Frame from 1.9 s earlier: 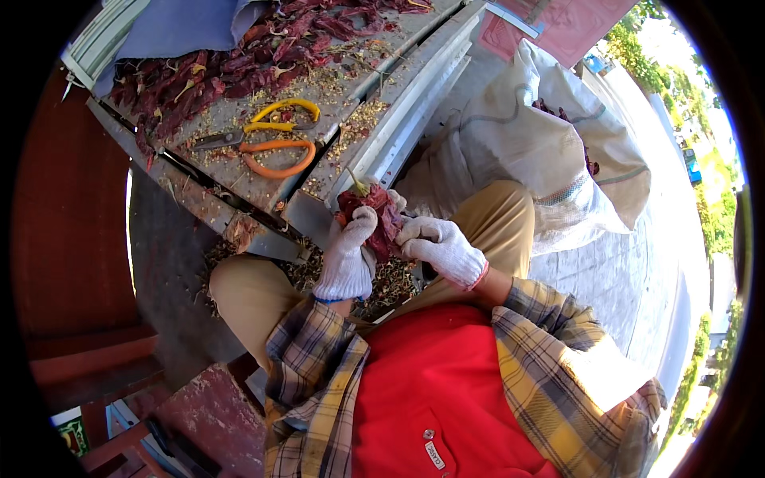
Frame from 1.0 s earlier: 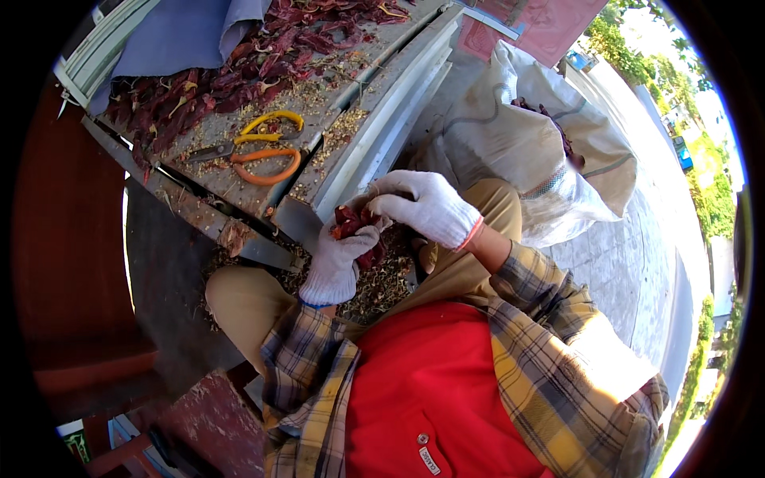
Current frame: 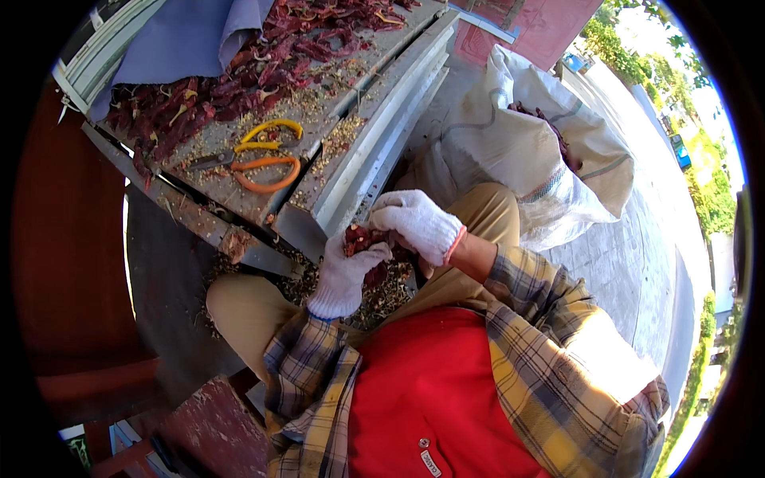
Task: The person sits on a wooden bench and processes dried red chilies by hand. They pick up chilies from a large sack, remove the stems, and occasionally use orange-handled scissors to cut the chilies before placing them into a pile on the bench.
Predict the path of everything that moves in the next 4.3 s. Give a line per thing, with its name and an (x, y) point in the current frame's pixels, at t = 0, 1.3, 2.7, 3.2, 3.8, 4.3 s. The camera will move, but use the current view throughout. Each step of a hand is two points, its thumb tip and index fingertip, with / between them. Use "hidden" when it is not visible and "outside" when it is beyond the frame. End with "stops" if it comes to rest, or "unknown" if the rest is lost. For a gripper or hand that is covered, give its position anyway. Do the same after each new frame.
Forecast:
long dried red chili: hidden hidden (395, 128) (373, 211) (393, 178) (370, 227)
left hand: (376, 250)/(378, 232) (395, 276)/(392, 259) (350, 225)/(377, 217) (339, 234)/(334, 218) (348, 228)/(355, 214) (357, 238)/(359, 223)
right hand: (379, 227)/(373, 224) (402, 32)/(397, 24) (398, 151)/(393, 138) (385, 229)/(374, 206) (413, 192)/(396, 190) (392, 247)/(394, 240)

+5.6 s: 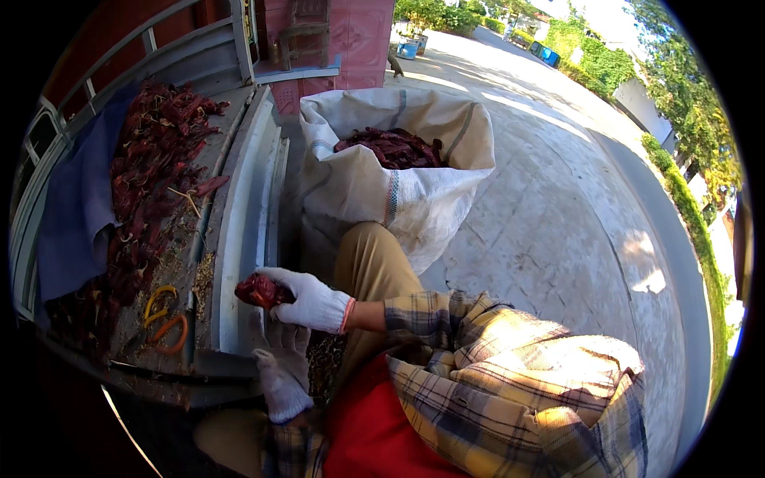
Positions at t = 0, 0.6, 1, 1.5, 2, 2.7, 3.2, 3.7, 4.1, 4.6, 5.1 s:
small bunch of dried red chilies: (208, 186) (208, 186) (191, 190) (270, 313) (267, 348) (270, 346) (266, 350) (260, 349) (248, 354) (254, 354) (269, 354)
pale chili stem: hidden hidden hidden (258, 296) (259, 333) (246, 270) hidden hidden hidden hidden hidden
pointed dried red chili: hidden hidden hidden hidden hidden hidden hidden (176, 213) (249, 298) (270, 352) hidden
left hand: (250, 357)/(263, 316) (277, 346)/(273, 313) (291, 346)/(283, 319) (288, 338)/(278, 312) (289, 337)/(288, 333) (287, 337)/(290, 334) (280, 345)/(284, 340) (274, 342)/(280, 339) (249, 342)/(247, 325) (258, 342)/(255, 330) (266, 343)/(269, 339)
right hand: (278, 314)/(259, 270) (295, 137)/(291, 121) (202, 194)/(192, 184) (260, 308)/(262, 313) (275, 348)/(270, 342) (259, 271)/(268, 284) (176, 258)/(177, 233) (174, 205)/(177, 202) (254, 291)/(257, 297) (236, 306)/(246, 290) (161, 214)/(153, 213)

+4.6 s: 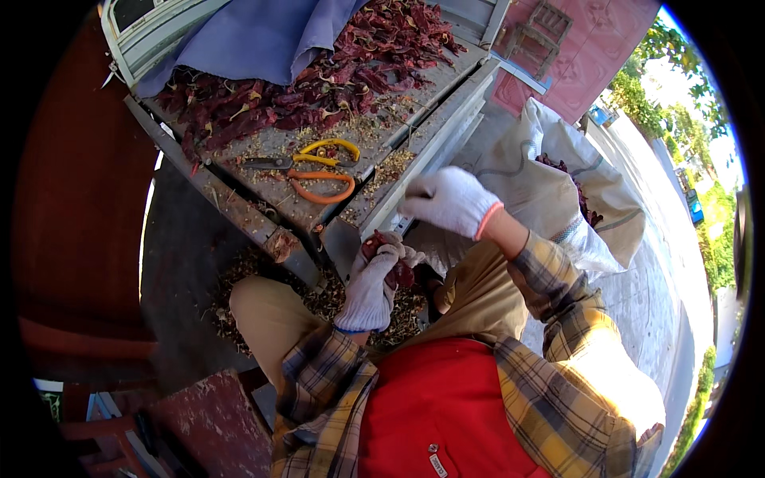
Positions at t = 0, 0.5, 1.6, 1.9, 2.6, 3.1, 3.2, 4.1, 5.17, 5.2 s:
scissors with orange and yellow handles: (306, 167) (306, 167) (306, 167) (306, 167) (306, 167) (306, 167) (306, 167) (306, 167) (322, 151) (330, 147)
small bunch of dried red chilies: (385, 257) (396, 268) (378, 283) (372, 284) (378, 269) (393, 271) (390, 270) (382, 272) (365, 270) (364, 270)
left hand: (392, 250)/(397, 238) (396, 255)/(401, 255) (367, 261)/(386, 265) (363, 261)/(373, 253) (381, 261)/(388, 256) (386, 252)/(393, 250) (388, 253)/(393, 254) (389, 255)/(389, 247) (370, 247)/(369, 233) (370, 247)/(369, 233)
right hand: (405, 208)/(417, 202) (371, 83)/(362, 76) (394, 264)/(389, 262) (386, 264)/(382, 259) (405, 262)/(395, 253) (411, 243)/(400, 237) (411, 246)/(401, 238) (404, 233)/(396, 230) (326, 159)/(351, 147) (328, 156)/(356, 144)

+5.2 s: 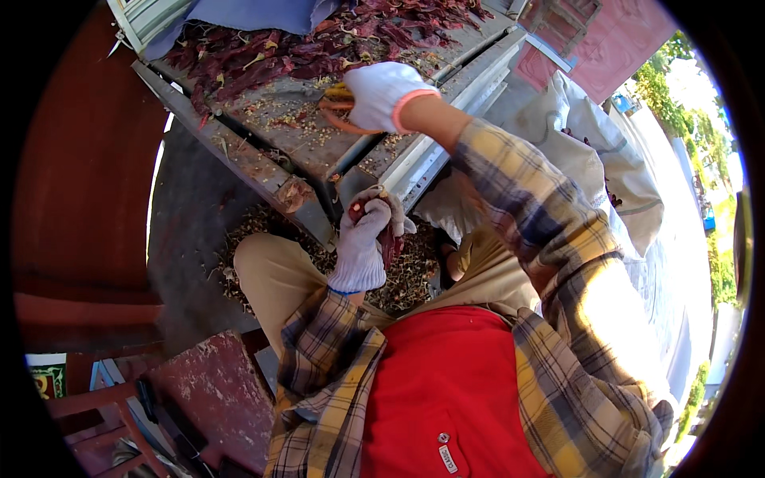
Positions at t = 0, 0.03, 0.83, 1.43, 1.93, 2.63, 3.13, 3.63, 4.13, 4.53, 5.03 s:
scissors with orange and yellow handles: (336, 104) (344, 100) (445, 217) (464, 219) (328, 116) (322, 113) stops
small bunch of dried red chilies: (378, 229) (377, 229) (385, 234) (388, 232) (419, 249) (411, 242) (408, 239) (401, 231) (412, 229) stops
dried red chili: hidden hidden hidden hidden hidden (347, 54) (398, 31) (457, 109) (430, 236) (418, 246) (418, 225)
left hand: (384, 205)/(384, 190) (384, 206)/(384, 190) (397, 219)/(397, 213) (401, 220)/(404, 211) (438, 246)/(436, 238) (426, 247)/(426, 234) (422, 236)/(430, 216) (418, 242)/(402, 218) (432, 232)/(421, 209) (427, 230)/(429, 215) (426, 228)/(423, 222)
right hand: (339, 113)/(366, 102) (342, 109)/(372, 100) (460, 226)/(456, 202) (460, 242)/(474, 223) (331, 126)/(360, 118) (366, 60)/(344, 53) (426, 7)/(421, 1) (482, 104)/(478, 89) (431, 210)/(429, 196) (419, 211)/(412, 202) (422, 197)/(416, 199)

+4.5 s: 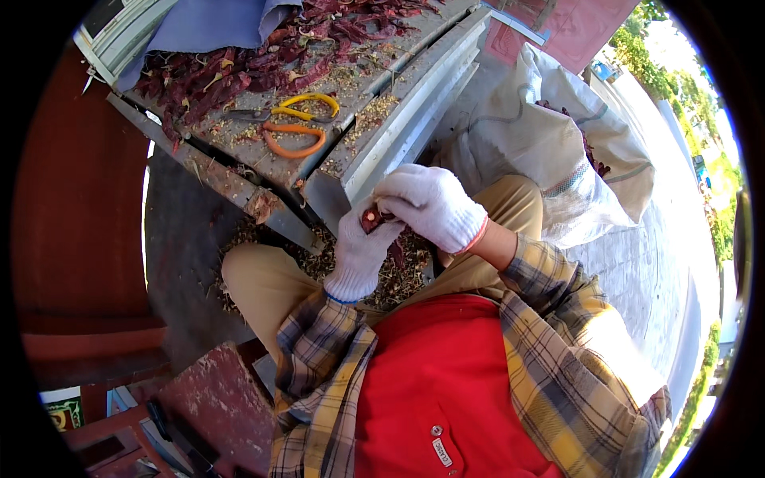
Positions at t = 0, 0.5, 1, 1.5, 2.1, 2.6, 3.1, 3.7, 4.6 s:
small bunch of dried red chilies: (380, 227) (385, 226) (366, 218) (366, 218) (362, 220) (365, 219) (360, 222) (363, 220) (366, 238)
dried red chili: (392, 239) (392, 218) hidden hidden hidden hidden hidden hidden hidden
curved dried red chili: hidden hidden hidden hidden (308, 65) (356, 71) (387, 151) (379, 218) hidden
left hand: (401, 222)/(401, 206) (400, 220)/(398, 214) (376, 214)/(374, 201) (386, 218)/(387, 210) (377, 215)/(379, 207) (378, 215)/(382, 208) (361, 206)/(362, 188) (360, 207)/(355, 191) (363, 234)/(363, 217)
right hand: (386, 204)/(379, 196) (391, 189)/(387, 192) (382, 195)/(384, 204) (407, 168)/(401, 176) (335, 61)/(311, 53) (387, 76)/(381, 69) (419, 157)/(417, 153) (390, 185)/(388, 177) (409, 74)/(404, 59)

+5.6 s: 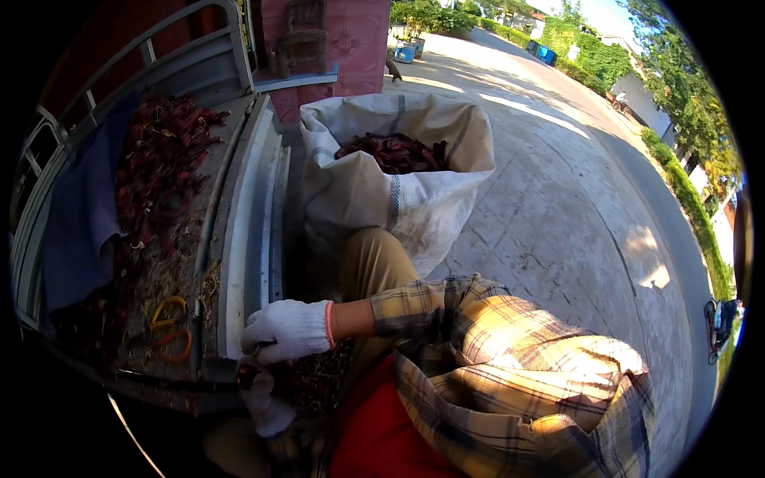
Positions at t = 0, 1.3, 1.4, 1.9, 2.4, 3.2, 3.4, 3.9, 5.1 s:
small bunch of dried red chilies: (269, 374) (281, 364) (281, 364) (285, 360) (283, 358) (277, 359) (270, 359) (275, 365) (275, 369)
dried red chili: (253, 362) (288, 351) (287, 349) (287, 344) (285, 342) (273, 344) (267, 341) hidden hidden
left hand: (254, 370)/(256, 349) (292, 353)/(280, 337) (292, 352)/(282, 338) (299, 353)/(288, 347) (296, 352)/(282, 347) (279, 354)/(262, 345) (275, 350)/(258, 345) (270, 354)/(267, 345) (260, 366)/(262, 346)
right hand: (263, 358)/(253, 351) (273, 338)/(272, 344) (272, 335)/(273, 344) (278, 333)/(280, 341) (279, 329)/(282, 339) (266, 327)/(276, 340) (265, 322)/(277, 336) (289, 299)/(290, 285) (188, 191)/(175, 191)

